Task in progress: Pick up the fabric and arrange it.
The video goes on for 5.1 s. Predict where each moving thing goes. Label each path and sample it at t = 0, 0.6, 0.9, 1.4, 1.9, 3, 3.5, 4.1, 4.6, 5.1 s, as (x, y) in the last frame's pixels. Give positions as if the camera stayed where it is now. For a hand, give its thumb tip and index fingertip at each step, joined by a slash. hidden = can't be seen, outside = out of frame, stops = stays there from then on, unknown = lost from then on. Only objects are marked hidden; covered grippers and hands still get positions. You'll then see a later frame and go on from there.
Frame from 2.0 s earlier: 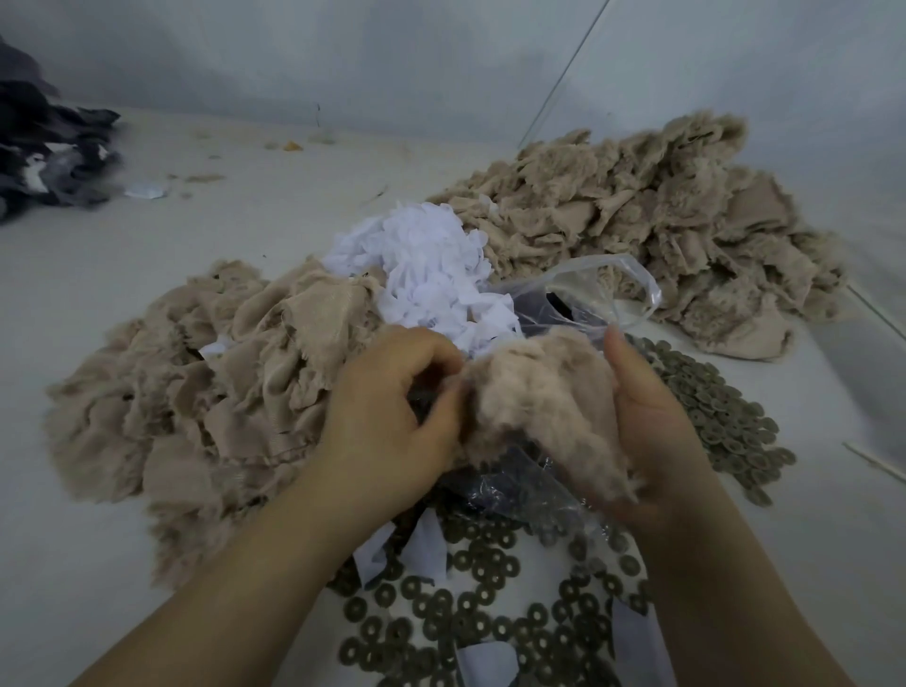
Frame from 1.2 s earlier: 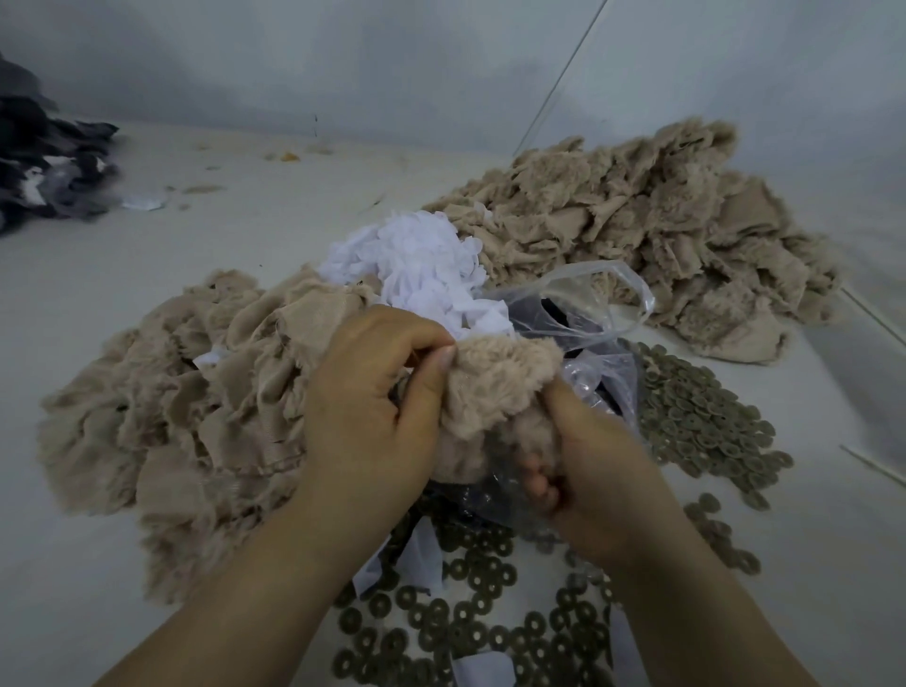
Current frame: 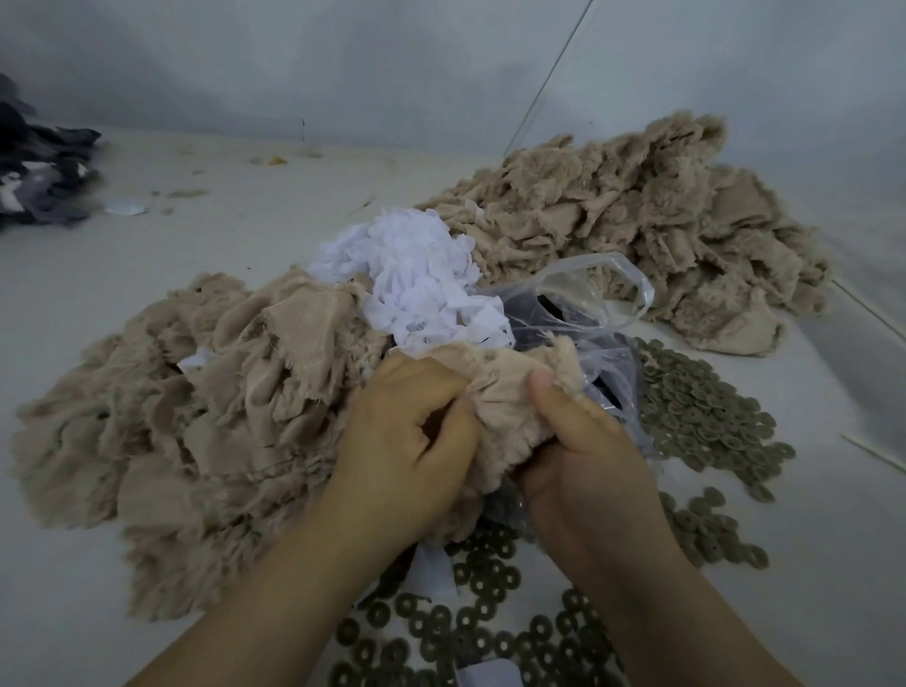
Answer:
tan plush fabric piece: (498, 411) (512, 417) (499, 420) (502, 426) (495, 427) (482, 436) (482, 433) (488, 437) (494, 446) (489, 454)
left hand: (467, 389)/(450, 436) (471, 367)/(464, 417) (454, 369)/(452, 424) (464, 386)/(457, 429) (444, 375)/(447, 429) (452, 370)/(444, 416) (453, 356)/(446, 412) (465, 374)/(474, 402) (473, 385)/(475, 429) (469, 382)/(467, 431)
right hand: (529, 372)/(479, 368) (534, 376)/(490, 363) (530, 384)/(484, 368) (518, 413)/(498, 384) (520, 381)/(484, 370) (484, 407)/(447, 384) (494, 400)/(448, 385) (502, 392)/(480, 369) (510, 387)/(471, 388) (491, 399)/(448, 391)

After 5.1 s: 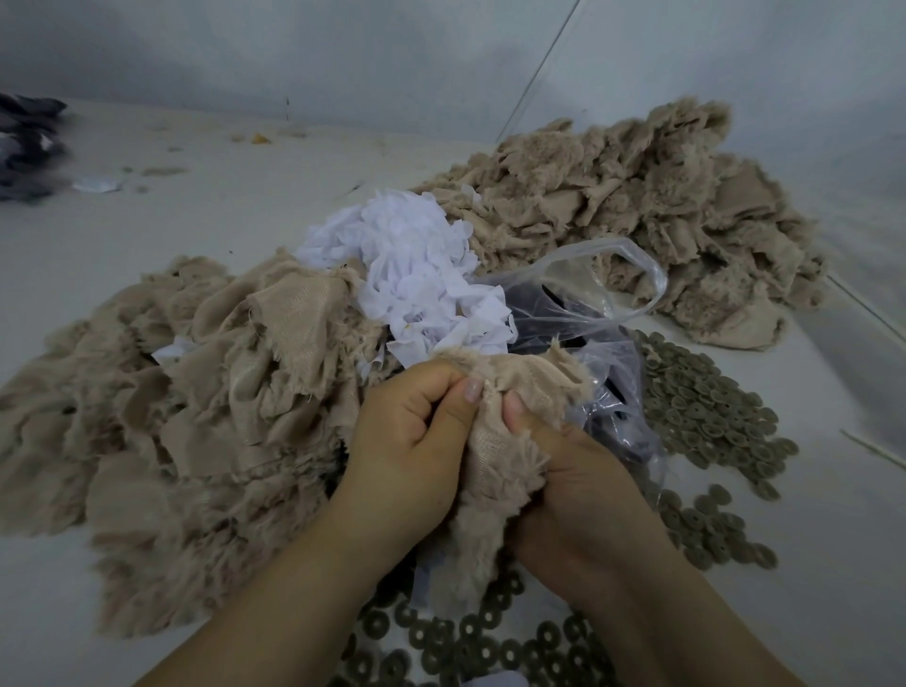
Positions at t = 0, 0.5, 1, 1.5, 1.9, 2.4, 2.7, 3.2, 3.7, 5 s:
tan plush fabric piece: (495, 453) (484, 441) (502, 458) (507, 453) (498, 452) (500, 453) (504, 452) (503, 459) (521, 447) (513, 456)
left hand: (475, 377)/(473, 429) (470, 357)/(467, 410) (478, 369)/(465, 420) (481, 379)/(479, 422) (463, 367)/(466, 412) (460, 376)/(464, 422) (478, 374)/(473, 432) (478, 375)/(476, 427) (483, 390)/(469, 447) (480, 384)/(469, 437)
right hand: (499, 395)/(450, 386) (497, 398)/(465, 383) (509, 378)/(460, 389) (515, 375)/(448, 386) (508, 386)/(460, 387) (488, 397)/(443, 399) (498, 397)/(449, 397) (499, 398)/(437, 397) (532, 359)/(481, 366) (507, 386)/(459, 383)

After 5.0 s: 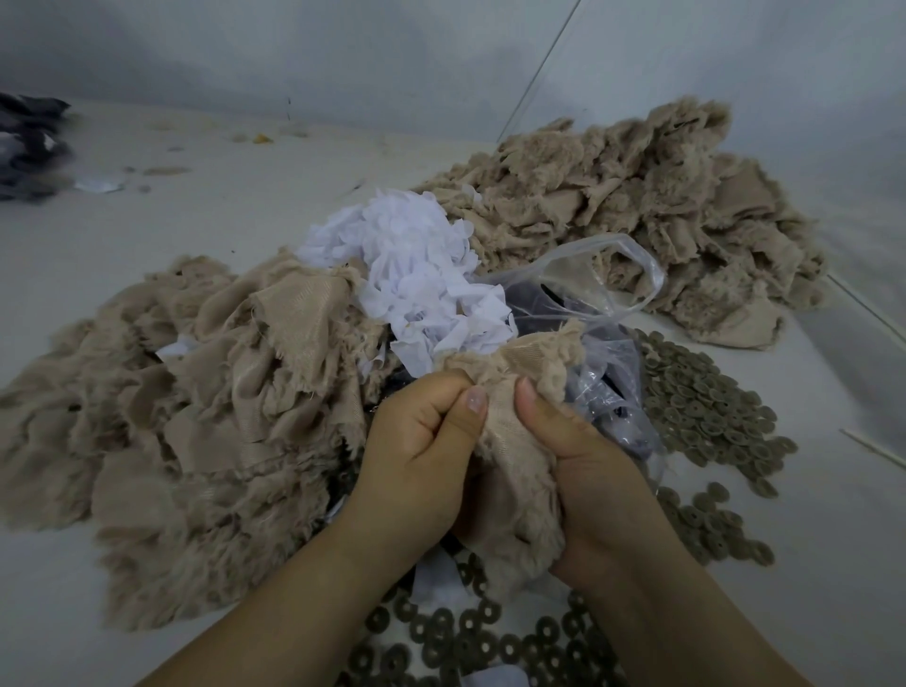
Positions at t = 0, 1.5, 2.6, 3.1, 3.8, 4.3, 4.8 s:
tan plush fabric piece: (512, 453) (512, 442) (512, 440) (511, 440) (523, 437) (520, 438) (521, 455)
left hand: (480, 382)/(469, 435) (476, 377)/(471, 422) (478, 377)/(469, 422) (473, 375)/(470, 419) (489, 381)/(481, 420) (495, 394)/(473, 429) (508, 407)/(484, 437)
right hand: (506, 384)/(459, 381) (610, 395)/(600, 395) (607, 373)/(606, 381) (600, 385)/(594, 392) (520, 404)/(508, 387) (507, 421)/(504, 409) (514, 405)/(506, 414)

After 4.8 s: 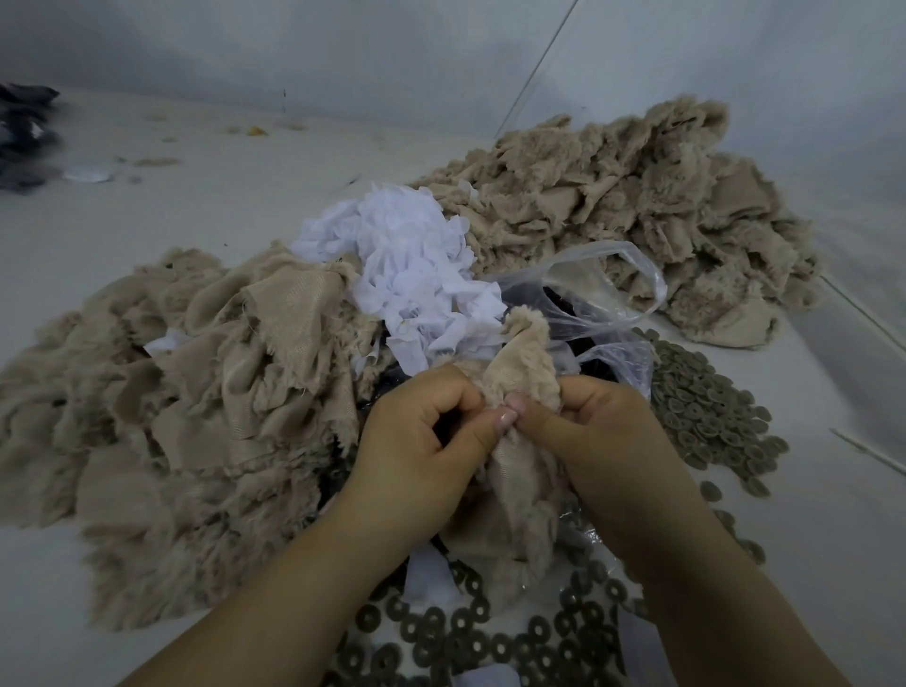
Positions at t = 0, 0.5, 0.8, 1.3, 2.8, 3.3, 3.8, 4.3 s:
tan plush fabric piece: (515, 453) (505, 462) (504, 460) (499, 456) (522, 458) (531, 460) (527, 460) (535, 460)
black plastic safety eye: hidden hidden hidden hidden hidden (515, 392) (502, 403) (514, 415)
left hand: (503, 405)/(478, 436) (491, 391)/(471, 429) (497, 401)/(480, 412) (487, 391)/(471, 421) (490, 392)/(502, 379) (491, 401)/(504, 381) (472, 419)/(510, 395) (470, 422)/(510, 404)
right hand: (509, 403)/(501, 412) (503, 395)/(508, 419) (500, 401)/(532, 448) (505, 393)/(531, 428) (524, 395)/(528, 354) (535, 394)/(523, 354) (546, 397)/(529, 368) (643, 482)/(642, 477)

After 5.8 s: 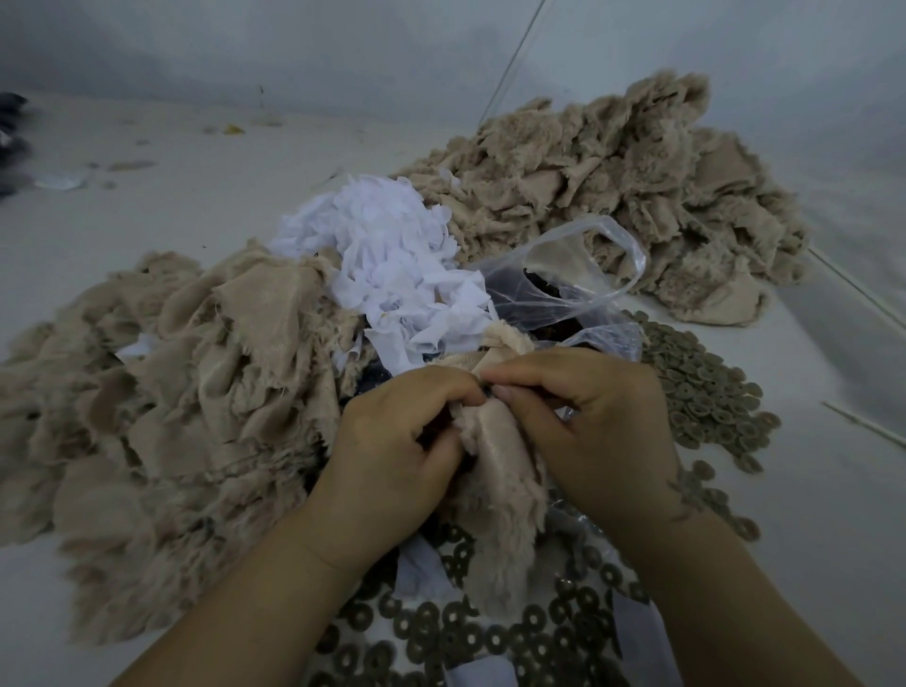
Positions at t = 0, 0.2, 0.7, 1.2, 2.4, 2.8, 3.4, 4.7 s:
tan plush fabric piece: (498, 460) (495, 462) (476, 456) (483, 461) (497, 439) (484, 451) (483, 459) (483, 443)
olive plastic washer: hidden hidden hidden hidden (470, 424) (472, 427) (475, 456) (468, 427)
left hand: (454, 415)/(478, 397) (472, 396)/(488, 377) (454, 401)/(463, 371) (465, 403)/(462, 379) (467, 356)/(473, 419) (461, 372)/(472, 402) (448, 367)/(452, 409) (455, 373)/(460, 405)
right hand: (505, 377)/(489, 363) (506, 377)/(487, 361) (477, 410)/(475, 368) (477, 395)/(476, 372) (527, 354)/(497, 396) (489, 368)/(457, 376) (477, 385)/(460, 375) (631, 300)/(603, 347)

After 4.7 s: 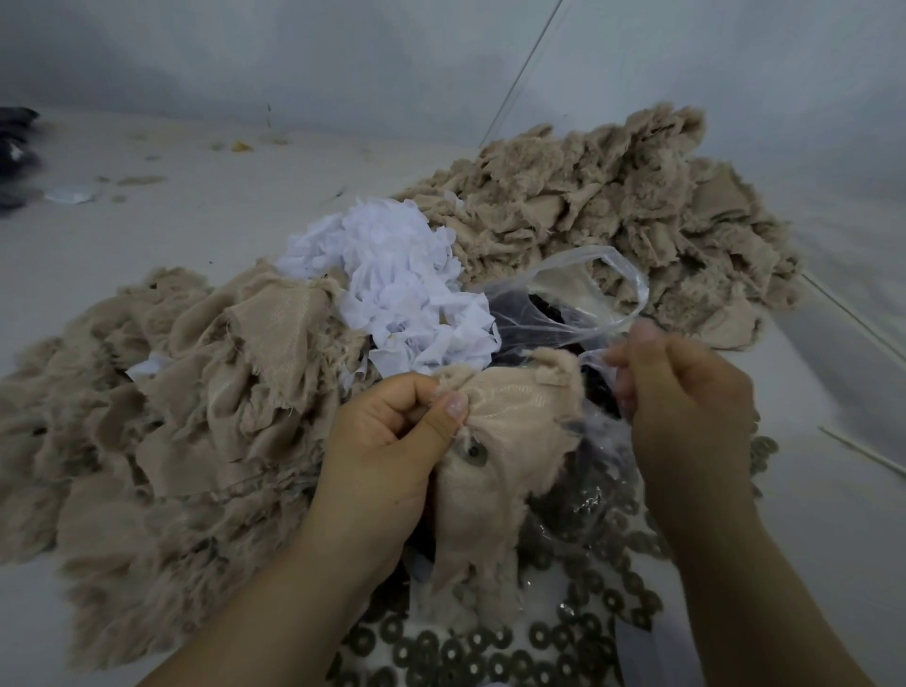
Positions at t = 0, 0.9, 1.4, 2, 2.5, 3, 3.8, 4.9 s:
tan plush fabric piece: (488, 467) (472, 457) (477, 457) (471, 448) (480, 455) (500, 464) (504, 474) (495, 476)
olive plastic washer: (474, 452) (454, 435) (458, 437) (450, 429) (457, 437) (486, 466) (481, 479) hidden
left hand: (462, 398)/(467, 430) (439, 387)/(440, 415) (447, 387)/(448, 415) (435, 382)/(436, 410) (451, 389)/(439, 415) (493, 410)/(469, 433) (488, 422)/(470, 441) (468, 418)/(486, 397)
right hand: (632, 328)/(605, 373) (512, 442)/(504, 423) unknown

